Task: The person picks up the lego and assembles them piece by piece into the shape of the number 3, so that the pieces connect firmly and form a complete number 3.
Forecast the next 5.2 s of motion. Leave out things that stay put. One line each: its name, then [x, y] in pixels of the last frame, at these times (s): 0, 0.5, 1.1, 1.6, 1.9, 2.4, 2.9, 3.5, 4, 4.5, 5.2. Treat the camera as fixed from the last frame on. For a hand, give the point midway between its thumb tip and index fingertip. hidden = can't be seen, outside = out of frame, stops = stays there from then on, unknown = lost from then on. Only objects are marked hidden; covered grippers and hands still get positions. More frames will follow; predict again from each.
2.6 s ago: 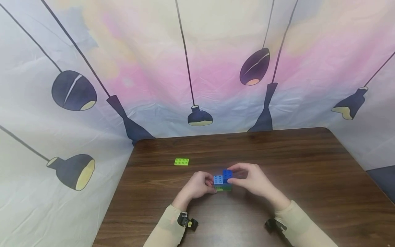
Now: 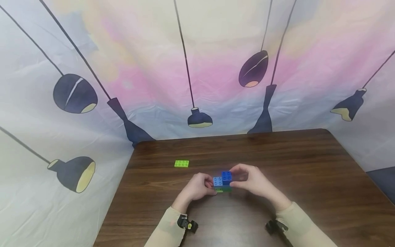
lime green flat lego plate: [181, 163] [181, 163] [181, 163] [181, 163] [181, 163] [182, 163] [182, 164] [184, 165] [184, 166] [185, 169] [185, 171]
left hand: [210, 191] [211, 191] [211, 191] [196, 171] [173, 160] [173, 161] [174, 164] [175, 167] [176, 170] [177, 171] [179, 172]

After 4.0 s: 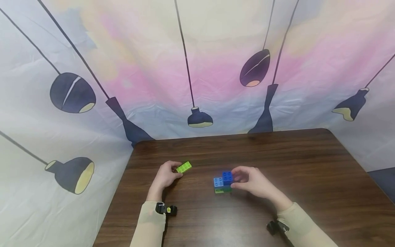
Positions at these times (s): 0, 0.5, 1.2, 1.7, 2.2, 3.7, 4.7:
lime green flat lego plate: [184, 167] [185, 169] [185, 171] [185, 171] [185, 171] [186, 169] [200, 167]
left hand: [176, 170] [177, 171] [179, 172] [180, 173] [179, 173] [182, 171] [196, 169]

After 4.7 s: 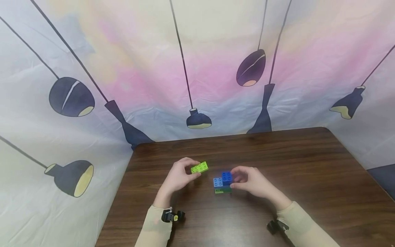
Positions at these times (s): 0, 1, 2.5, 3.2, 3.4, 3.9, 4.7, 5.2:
lime green flat lego plate: [199, 167] [208, 170] [221, 175] stops
left hand: [195, 170] [204, 173] [218, 178] stops

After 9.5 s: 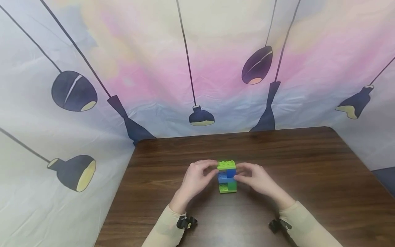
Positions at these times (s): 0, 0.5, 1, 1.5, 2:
left hand: [214, 169] [215, 169] [216, 177] [217, 179] unknown

